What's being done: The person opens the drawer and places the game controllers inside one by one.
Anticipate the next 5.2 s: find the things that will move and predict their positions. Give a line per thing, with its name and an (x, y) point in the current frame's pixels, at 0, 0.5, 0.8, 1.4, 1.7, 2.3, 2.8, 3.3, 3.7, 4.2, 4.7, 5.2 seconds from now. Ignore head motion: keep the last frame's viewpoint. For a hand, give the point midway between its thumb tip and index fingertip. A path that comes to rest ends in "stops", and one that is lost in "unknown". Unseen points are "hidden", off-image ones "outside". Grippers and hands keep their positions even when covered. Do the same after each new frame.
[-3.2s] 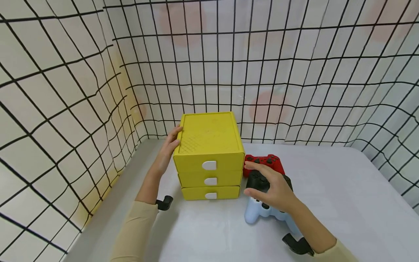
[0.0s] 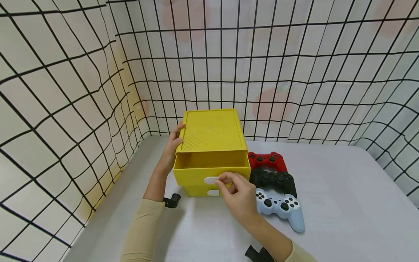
yellow drawer with white tab: (212, 177) (213, 183) (213, 187) (212, 192) stops
right hand: (220, 180) (221, 187) (222, 190) (221, 196) (221, 198) (275, 160) (279, 151) (282, 151) (280, 157) (279, 157) (279, 151) (282, 150)

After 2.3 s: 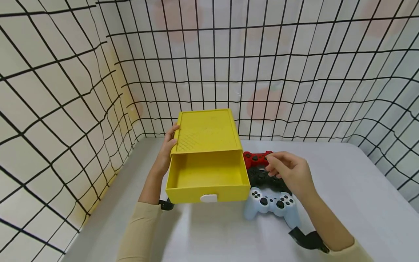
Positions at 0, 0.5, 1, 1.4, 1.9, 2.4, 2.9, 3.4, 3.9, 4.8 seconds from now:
red game controller: (261, 159) (261, 159) (261, 159) (262, 158) (262, 159) (263, 157) (264, 154) (267, 150) (274, 150) (280, 151)
right hand: (270, 159) (274, 149) (277, 150) (275, 155) (275, 156) (274, 149) (276, 148) (282, 147) (290, 147) (299, 145)

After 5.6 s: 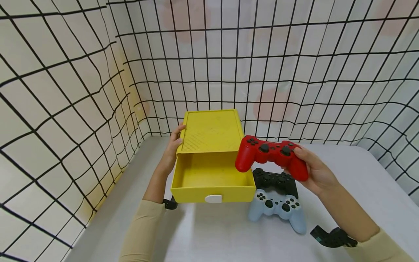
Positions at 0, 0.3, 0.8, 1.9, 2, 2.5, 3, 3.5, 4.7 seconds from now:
red game controller: (272, 153) (261, 152) (236, 151) (212, 165) (211, 168) (209, 174) stops
right hand: (292, 146) (282, 146) (256, 144) (229, 155) (228, 155) (225, 164) (225, 170) (223, 167) (228, 168)

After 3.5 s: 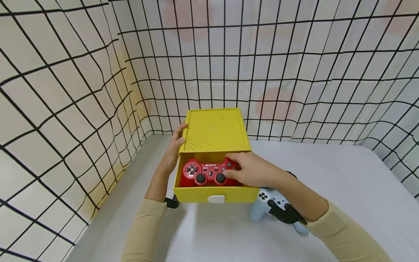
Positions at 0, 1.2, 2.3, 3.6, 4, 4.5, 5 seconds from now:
yellow drawer with white tab: (216, 194) (216, 194) (216, 194) (216, 188) (216, 180) (215, 172) (215, 167)
right hand: (226, 166) (230, 167) (224, 203) (222, 193) (222, 185) (221, 176) (220, 171)

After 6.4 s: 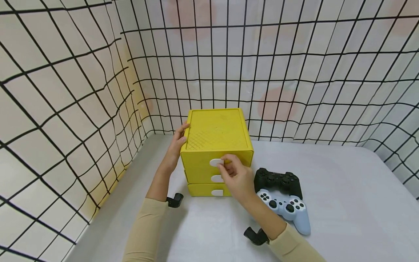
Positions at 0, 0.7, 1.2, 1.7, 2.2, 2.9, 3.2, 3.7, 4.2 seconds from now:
yellow drawer with white tab: (216, 176) (216, 176) (216, 176) (217, 176) (217, 177) (217, 184) (217, 187) (217, 194) (217, 199)
right hand: (222, 163) (228, 173) (226, 179) (224, 180) (223, 179) (223, 187) (224, 191) (224, 198) (224, 204)

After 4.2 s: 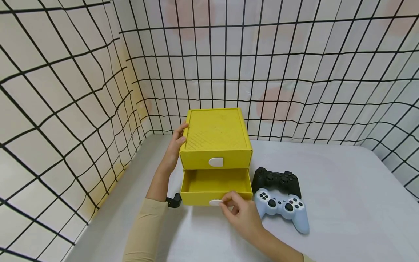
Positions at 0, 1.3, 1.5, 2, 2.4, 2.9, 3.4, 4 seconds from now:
yellow drawer with white tab: (216, 199) (216, 211) stops
right hand: (224, 203) (224, 215) (224, 216) (236, 216) (266, 206) (288, 185) (299, 176) (293, 174)

